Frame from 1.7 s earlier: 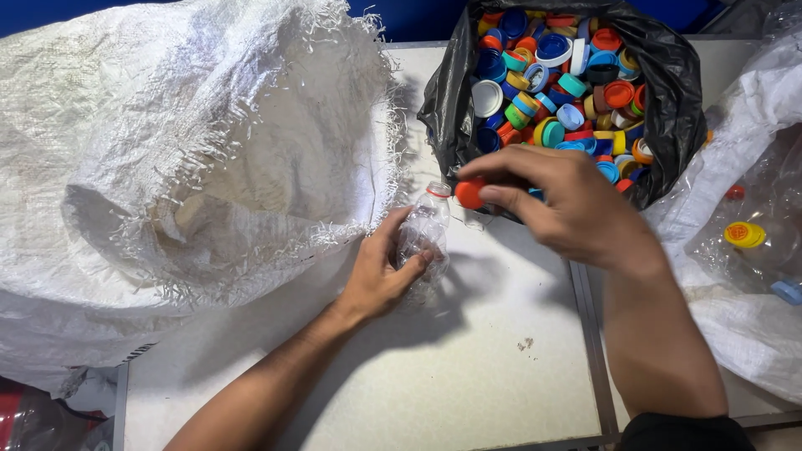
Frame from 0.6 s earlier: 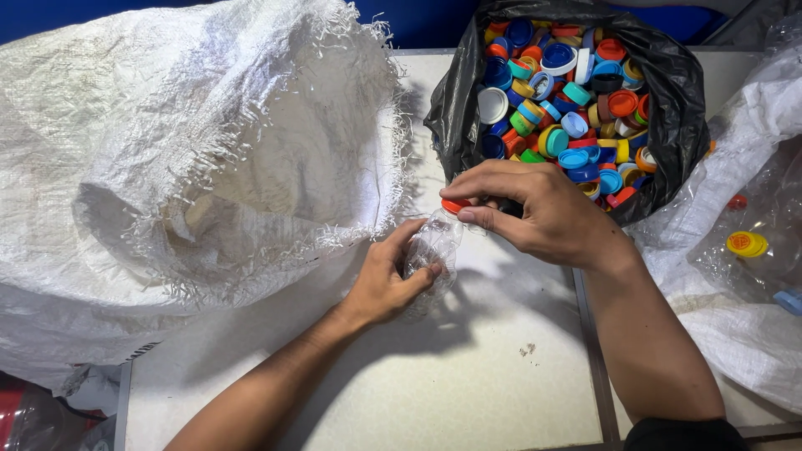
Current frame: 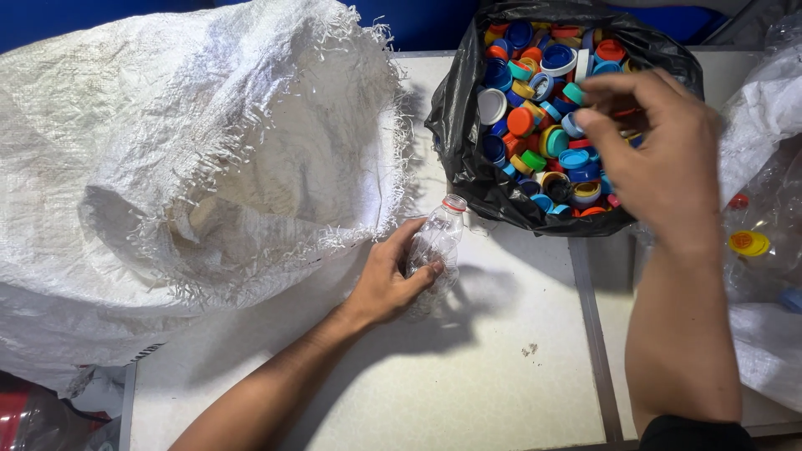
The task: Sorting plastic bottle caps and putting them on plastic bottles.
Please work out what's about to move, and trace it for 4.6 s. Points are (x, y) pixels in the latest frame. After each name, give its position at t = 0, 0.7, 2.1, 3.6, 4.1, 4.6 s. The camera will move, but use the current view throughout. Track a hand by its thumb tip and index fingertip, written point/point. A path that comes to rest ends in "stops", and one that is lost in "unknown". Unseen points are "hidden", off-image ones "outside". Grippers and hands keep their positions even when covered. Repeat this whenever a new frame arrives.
small clear plastic bottle: (434, 251) (435, 248) (438, 247) (440, 258) (440, 260) (446, 265)
red bottle cap: hidden hidden (616, 126) (462, 206) (458, 200) (472, 210)
left hand: (439, 265)/(431, 219) (441, 265)/(430, 220) (444, 265)/(432, 220) (446, 271)/(437, 226) (448, 271)/(437, 226) (452, 277)/(445, 230)
right hand: (575, 121)/(580, 94) (581, 149)/(605, 121) (609, 144)/(631, 131) (456, 203)/(465, 192) (454, 208)/(461, 194) (470, 220)/(469, 204)

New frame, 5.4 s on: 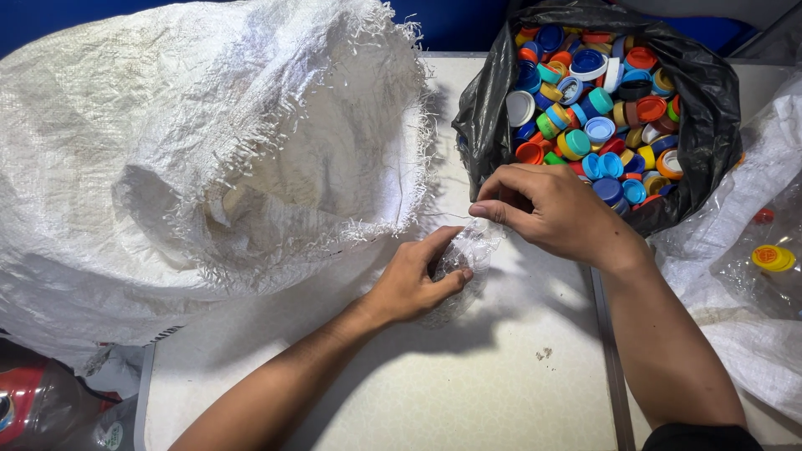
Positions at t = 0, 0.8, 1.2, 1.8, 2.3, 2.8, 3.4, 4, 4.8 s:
small clear plastic bottle: (460, 264) (462, 260) (462, 263) (463, 260) (464, 262) (465, 260) (465, 261) (464, 258) (509, 238)
red bottle cap: hidden (490, 206) (490, 208) (488, 204) hidden hidden hidden hidden (561, 185)
left hand: (469, 274)/(462, 228) (468, 272)/(462, 232) (469, 274)/(464, 234) (470, 273)/(462, 238) (469, 276)/(460, 257) (468, 275)/(451, 260) (471, 275)/(457, 258) (470, 273)/(452, 251) (452, 259)/(452, 231)
right hand: (475, 213)/(484, 204) (487, 216)/(481, 203) (492, 216)/(478, 203) (489, 212)/(478, 199) (487, 215)/(478, 210) (484, 212)/(479, 206) (483, 211)/(479, 207) (475, 204)/(475, 201) (554, 193)/(544, 181)

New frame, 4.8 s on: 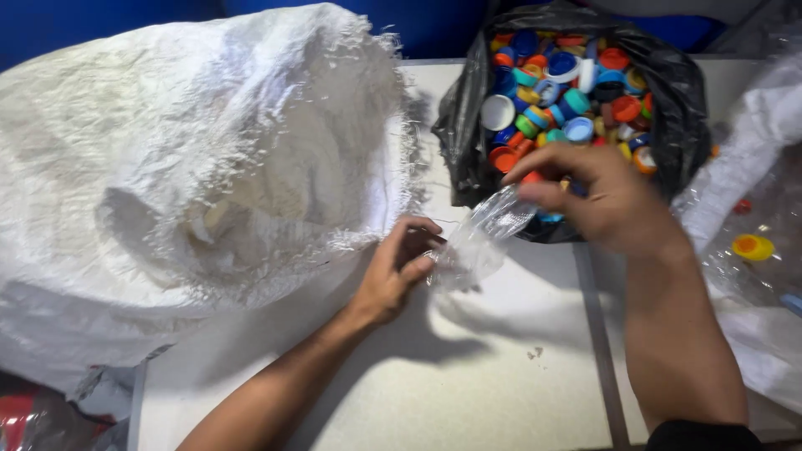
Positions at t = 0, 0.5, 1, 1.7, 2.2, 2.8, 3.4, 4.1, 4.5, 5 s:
small clear plastic bottle: (482, 236) (707, 260) outside outside hidden hidden hidden hidden hidden hidden
red bottle cap: (530, 182) (716, 230) outside outside stops
clear bottle with orange cap: (699, 185) (699, 185) (699, 185) (695, 201) outside hidden hidden hidden hidden hidden
left hand: (434, 260)/(434, 233) (435, 244)/(434, 228) (441, 241)/(440, 224) (439, 240)/(435, 221) (447, 242)/(444, 224) (475, 270)/(471, 265) (504, 361)/(511, 361) (491, 353)/(490, 366) (500, 360)/(502, 370) (495, 354)/(512, 365)
right hand: (525, 190)/(515, 179) outside outside (676, 201)/(727, 169) outside outside (323, 184)/(317, 174) (265, 178)/(270, 174) (306, 190)/(306, 184) (348, 152)/(334, 131)

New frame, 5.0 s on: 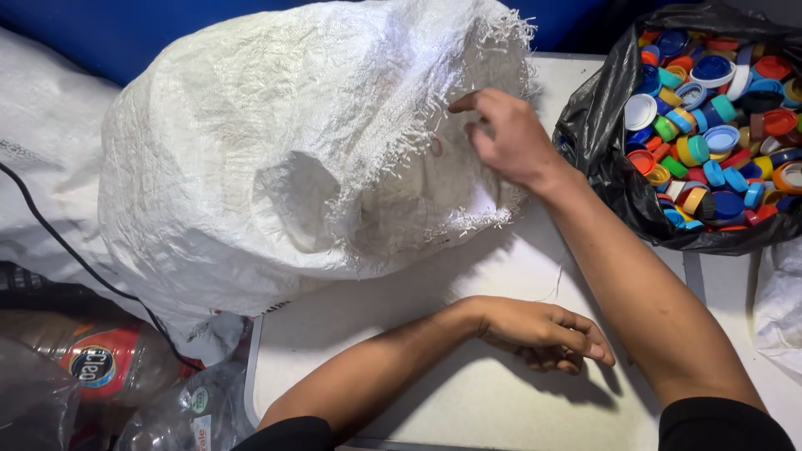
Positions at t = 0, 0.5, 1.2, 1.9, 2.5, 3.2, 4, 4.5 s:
small clear plastic bottle: (466, 140) (497, 155) (591, 270) (592, 293) stops
orange-red bottle cap: (778, 121) (778, 121) (778, 121) (795, 118) hidden hidden hidden hidden
left hand: (594, 355)/(607, 370) (598, 327)/(603, 334) (571, 254)/(594, 263) (574, 274)/(582, 287) stops
right hand: (466, 133)/(454, 111) (481, 181)/(496, 167) outside (801, 144)/outside outside (761, 191)/(740, 178) (741, 173)/(748, 151) (709, 165)/(706, 145)

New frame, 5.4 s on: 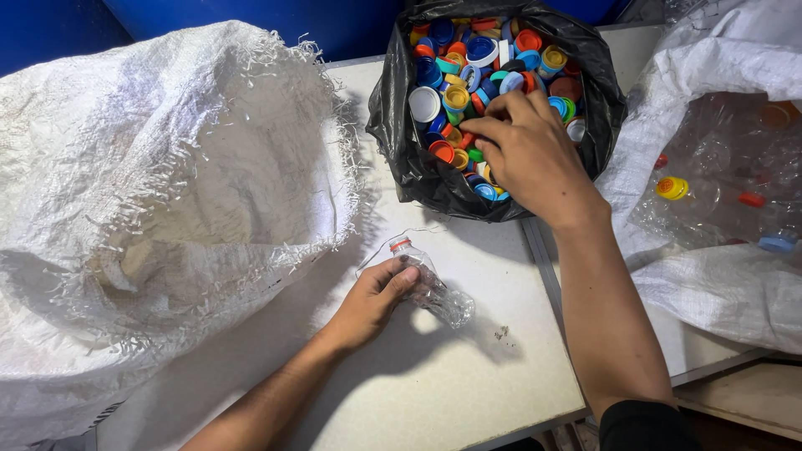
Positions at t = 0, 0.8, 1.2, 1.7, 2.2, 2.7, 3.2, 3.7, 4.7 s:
small clear plastic bottle: (436, 287) (436, 285) (436, 287) (410, 286) (415, 297) (423, 314) (417, 316) (415, 303) (409, 299)
red bottle cap: hidden hidden (490, 120) (403, 230) (406, 249) (423, 271) (416, 267) (410, 262) (452, 258)
left hand: (412, 273)/(430, 282) (411, 271)/(427, 280) (413, 273)/(428, 280) (403, 273)/(414, 262) (415, 279)/(424, 268) (432, 301)/(430, 294) (425, 295)/(418, 302) (424, 291)/(420, 273) (389, 249)/(390, 248)
right hand: (478, 143)/(470, 123) (468, 139)/(469, 128) (483, 120)/(493, 112) (412, 236)/(403, 214) (420, 258)/(396, 240) (423, 280)/(407, 263) (396, 268)/(396, 256) (399, 271)/(401, 251) (445, 295)/(435, 266)

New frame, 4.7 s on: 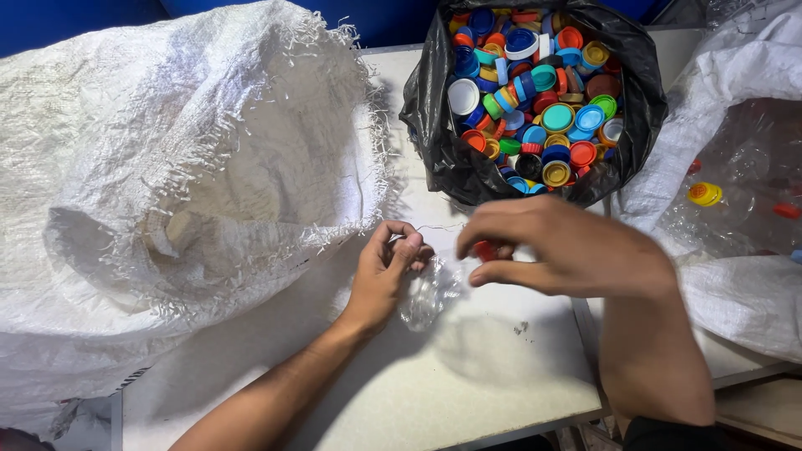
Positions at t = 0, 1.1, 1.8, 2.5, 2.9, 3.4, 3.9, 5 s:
small clear plastic bottle: (436, 288) (699, 205) (690, 168) (683, 201) (693, 196) (675, 218) hidden hidden
red bottle cap: (485, 249) (688, 145) (708, 104) (670, 132) (683, 130) hidden hidden hidden
left hand: (415, 239)/(416, 238) (428, 250)/(431, 260) (429, 251)/(432, 261) (445, 266)/(445, 269) (446, 265)/(444, 270) (429, 274)/(440, 285) (431, 275)/(445, 261) (419, 262)/(424, 260)
right hand: (476, 285)/(466, 256) (662, 153)/(696, 135) (677, 106)/(714, 101) (640, 139)/(676, 127) (663, 147)/(678, 127) (644, 135)/(679, 90) (317, 287)/(283, 256) (202, 217)/(204, 211)

